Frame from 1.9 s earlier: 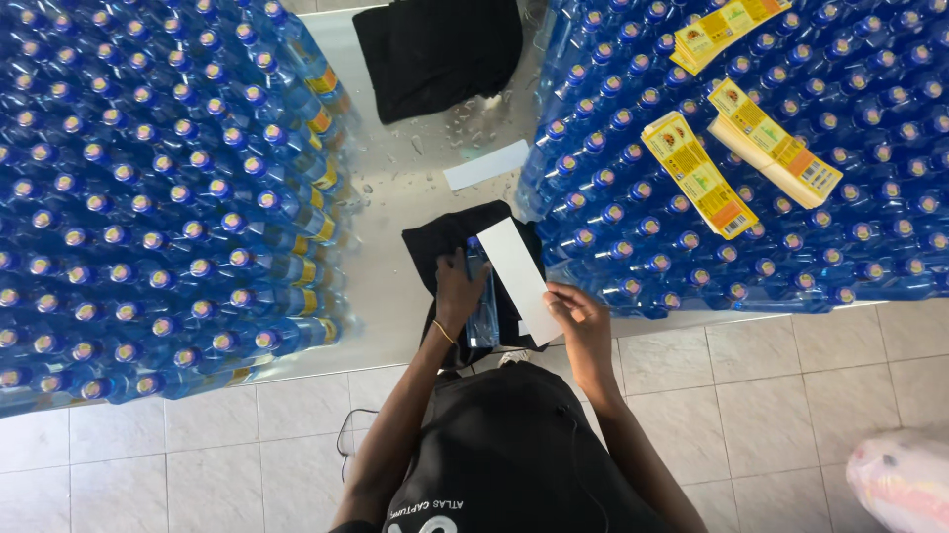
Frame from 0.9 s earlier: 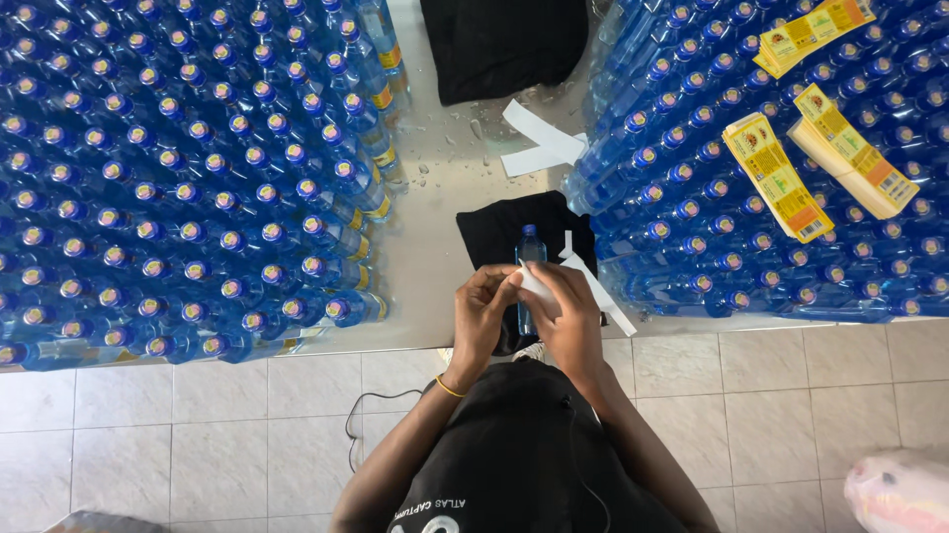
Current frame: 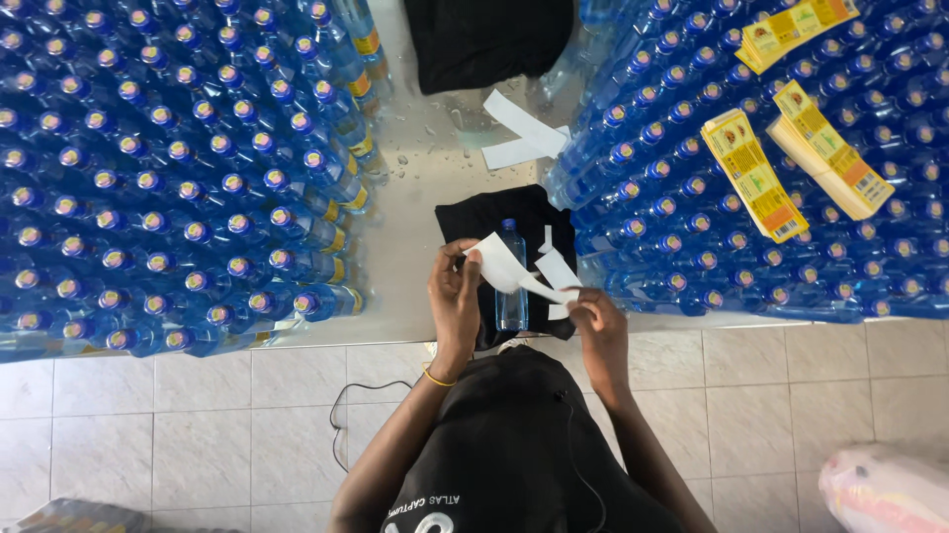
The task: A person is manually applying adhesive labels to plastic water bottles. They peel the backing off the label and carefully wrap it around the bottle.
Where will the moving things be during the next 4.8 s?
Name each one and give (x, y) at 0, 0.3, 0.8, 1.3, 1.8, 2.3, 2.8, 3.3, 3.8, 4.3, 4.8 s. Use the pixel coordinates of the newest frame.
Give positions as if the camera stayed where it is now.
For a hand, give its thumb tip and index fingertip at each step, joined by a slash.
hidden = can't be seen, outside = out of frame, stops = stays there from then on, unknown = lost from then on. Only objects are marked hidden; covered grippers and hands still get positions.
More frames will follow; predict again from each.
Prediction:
yellow adhesive label: (504, 266) (520, 296) (536, 274) (526, 270) (560, 271) (718, 345) (561, 280) (505, 262) (507, 305) stops
white label backing strip: (504, 266) (519, 296) (535, 275) (521, 275) (514, 253) (559, 260) (568, 247) stops
left hand: (472, 262)/(477, 252) (517, 278)/(510, 248) (508, 293)/(519, 288) (524, 286)/(526, 271) (495, 250)/(509, 254) (553, 225)/(560, 232) (568, 322)/(563, 283) (485, 275)/(481, 264) (493, 312)/(489, 317) stops
right hand: (571, 311)/(565, 307) (565, 288)/(562, 269) (567, 283)/(556, 276) (541, 282)/(530, 273) (598, 293)/(595, 285) (738, 379)/(740, 370) (574, 288)/(569, 279) (543, 315)/(532, 308) (530, 313)/(534, 317) stops

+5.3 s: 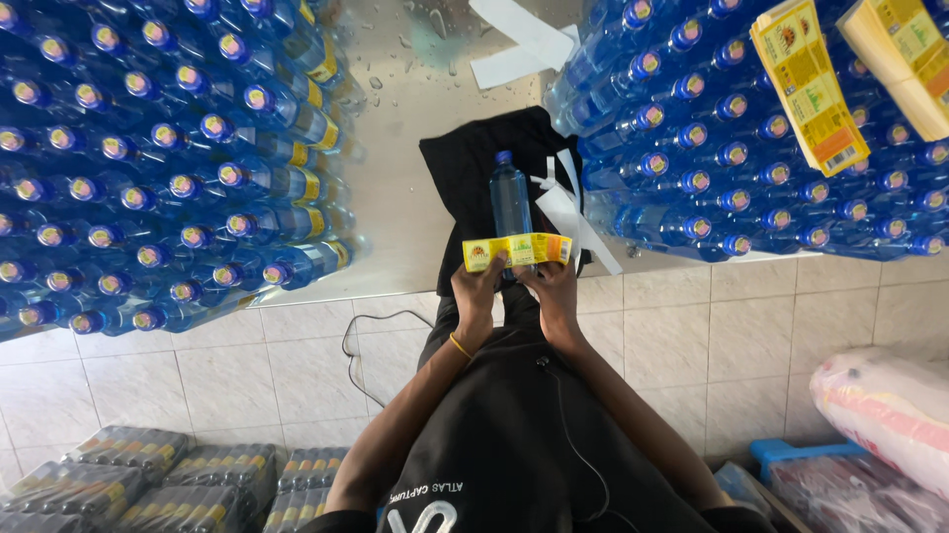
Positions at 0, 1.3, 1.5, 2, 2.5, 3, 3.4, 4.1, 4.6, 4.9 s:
blue plastic water bottle: (510, 215) (456, 259) (448, 246) (493, 253) (511, 241) (497, 222) (426, 213) (292, 177) hidden hidden
yellow adhesive label: (516, 250) (489, 301) (491, 286) (495, 296) (519, 303) (499, 282) (438, 267) hidden hidden hidden
left hand: (509, 260)/(497, 269) (489, 245)/(438, 171) (467, 234)/(419, 162) (465, 246)/(462, 174) (508, 305)/(475, 228) (496, 287)/(470, 223) (449, 278)/(413, 222) (394, 325)/(406, 275) (485, 223)/(482, 266) (638, 209)/(643, 151)
right hand: (512, 274)/(547, 251) (507, 301)/(530, 213) (483, 301)/(510, 232) (517, 237)/(496, 207) (559, 222)/(494, 225) (526, 232)/(506, 210) (443, 220)/(444, 201) (289, 179)/(302, 145) (720, 151)/(730, 131) (778, 127)/(795, 112)

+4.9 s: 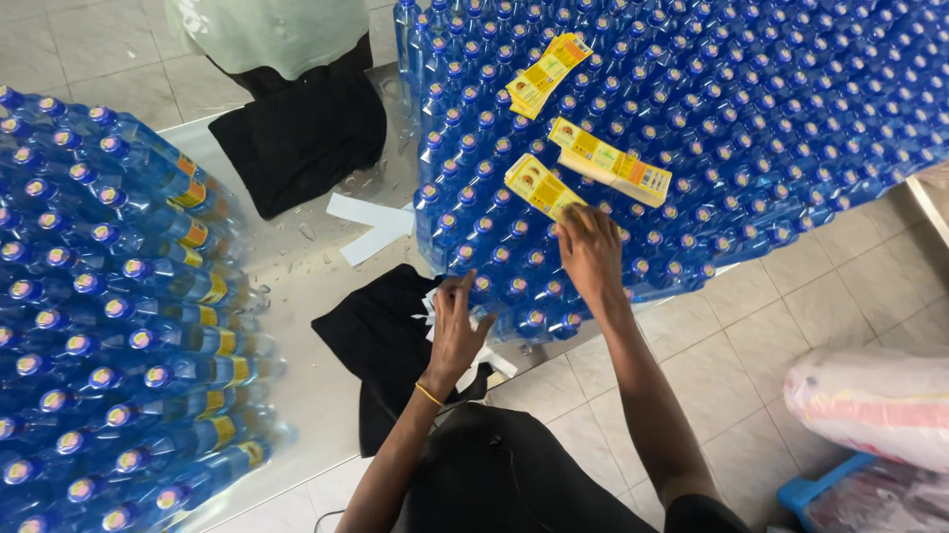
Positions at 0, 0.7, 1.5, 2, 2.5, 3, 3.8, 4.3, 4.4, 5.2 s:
blue plastic water bottle: (477, 299) (401, 328) (397, 366) (391, 357) stops
yellow adhesive label: (560, 200) (562, 206) (406, 357) (357, 375) (343, 391) (369, 390) (411, 392) (402, 370) (410, 375) (385, 395)
white label backing strip: hidden hidden (408, 355) (363, 372) (351, 386) (375, 386) (414, 381) (406, 368) (413, 373) (390, 392)
left hand: (493, 321)/(473, 279) (393, 329)/(358, 322) (347, 345)/(360, 330) (355, 378)/(356, 369) (351, 387)/(356, 376) (383, 384)/(386, 378) (422, 375)/(420, 366) (399, 368)/(405, 361) (393, 369)/(397, 359) (402, 386)/(407, 359)
right hand: (559, 233)/(564, 221) (582, 218)/(583, 219) (433, 360)/(429, 342) (360, 392)/(360, 356) (355, 407)/(355, 377) (386, 384)/(377, 379) (422, 364)/(417, 365) (431, 352)/(417, 352) (440, 351)/(423, 343) (426, 391)/(420, 396)

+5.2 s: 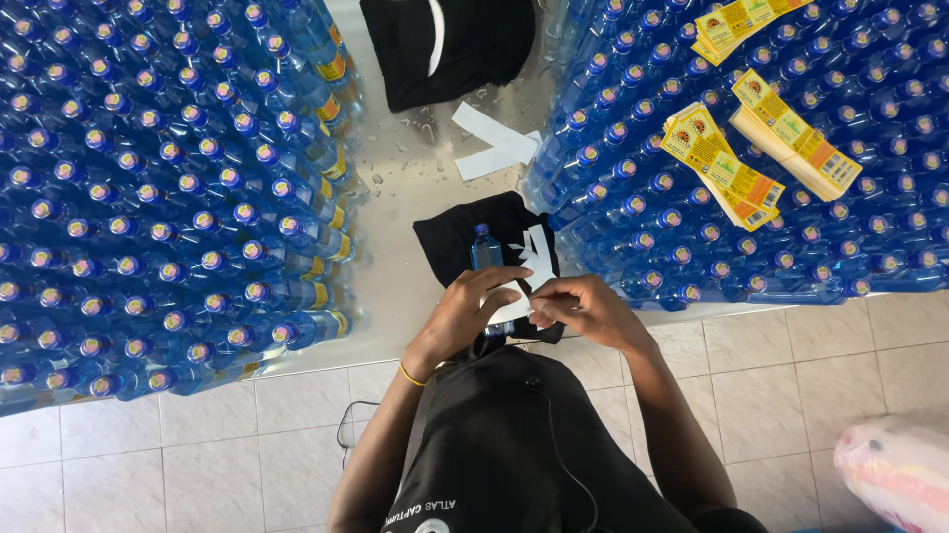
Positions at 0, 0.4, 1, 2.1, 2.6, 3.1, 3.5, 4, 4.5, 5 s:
yellow adhesive label: (509, 303) (524, 283) (537, 317) (644, 293) (500, 276) (480, 291) (486, 310) (487, 314) (490, 315) (501, 308)
white label backing strip: (509, 303) (524, 283) (527, 300) (545, 270) stops
left hand: (522, 301)/(531, 278) (519, 298)/(519, 281) (519, 299)/(529, 296) (541, 239)/(532, 222) (496, 284)/(490, 274) (462, 295)/(459, 285) (473, 317)/(464, 322) (478, 316)/(469, 324) (480, 315)/(471, 326) (498, 314)/(486, 324)
right hand: (535, 315)/(527, 319) (540, 299)/(530, 300) (545, 303)/(537, 311) (659, 315)/(642, 316) (522, 288)/(503, 272) (515, 345)/(512, 326) (513, 318)/(517, 316) (510, 322)/(522, 317) (513, 323)/(522, 318) (497, 329)/(537, 305)

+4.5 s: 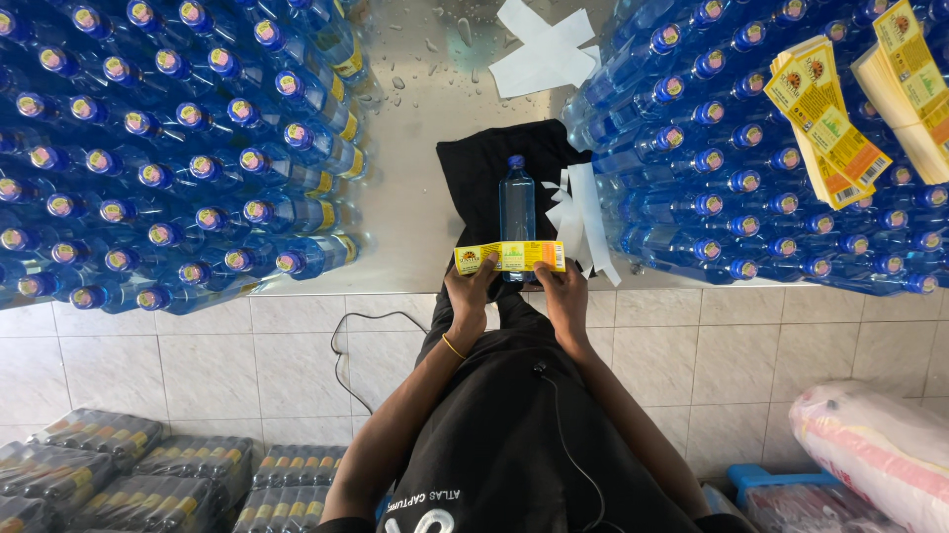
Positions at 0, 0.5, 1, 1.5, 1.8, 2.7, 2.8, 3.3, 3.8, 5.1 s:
blue plastic water bottle: (516, 218) (521, 215) (491, 263) (510, 239) (484, 235) (508, 233) (506, 226) (451, 197) (331, 199) hidden
yellow adhesive label: (510, 258) (525, 252) (518, 325) (528, 297) (511, 282) (499, 295) (496, 290) (422, 231) hidden hidden
left hand: (502, 257)/(489, 267) (521, 258)/(505, 267) (441, 292)/(473, 168) (533, 232)/(505, 184) (505, 211)/(468, 176) (501, 295)/(477, 230) (499, 288)/(474, 229) (422, 297)/(393, 259) (434, 301)/(440, 294) (521, 151)/(509, 156)
right hand: (535, 269)/(543, 264) (519, 276)/(563, 253) (558, 330)/(536, 298) (540, 285)/(563, 216) (501, 306)/(524, 246) (532, 249)/(492, 242) (520, 252)/(503, 235) (437, 232)/(462, 186) (322, 219)/(352, 167) (869, 136)/(865, 142)

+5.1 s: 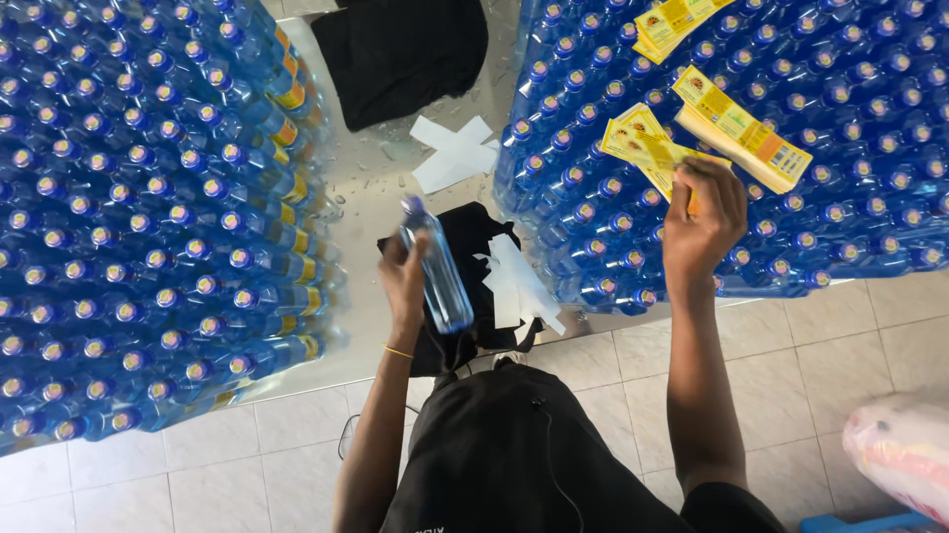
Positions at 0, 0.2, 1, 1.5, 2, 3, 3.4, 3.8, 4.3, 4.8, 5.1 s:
blue plastic water bottle: (437, 266) (462, 307) stops
yellow adhesive label: (667, 163) (676, 206) (440, 298) (444, 314) (466, 314) (478, 305) (478, 303) (499, 321) (636, 364) (499, 295) (434, 293)
white label backing strip: hidden hidden (444, 297) (448, 313) (464, 308) (481, 304) (481, 302) (487, 311) (519, 280) stops
left hand: (427, 239)/(423, 244) (467, 281)/(445, 266) (412, 294)/(413, 282) (429, 310)/(428, 297) (450, 314)/(456, 300) (416, 323)/(450, 316) (483, 336)/(477, 300) (482, 306)/(493, 305) (509, 241)/(512, 241) (505, 349)/(502, 324) (421, 319)/(420, 307)
right hand: (680, 175)/(677, 180) (667, 194)/(666, 190) (446, 313)/(447, 288) (422, 331)/(431, 298) (480, 303)/(477, 298) (515, 294)/(508, 295) (490, 313)/(487, 304) (502, 322)/(495, 314) (678, 391)/(670, 380) (487, 318)/(487, 305) (416, 365)/(413, 344)

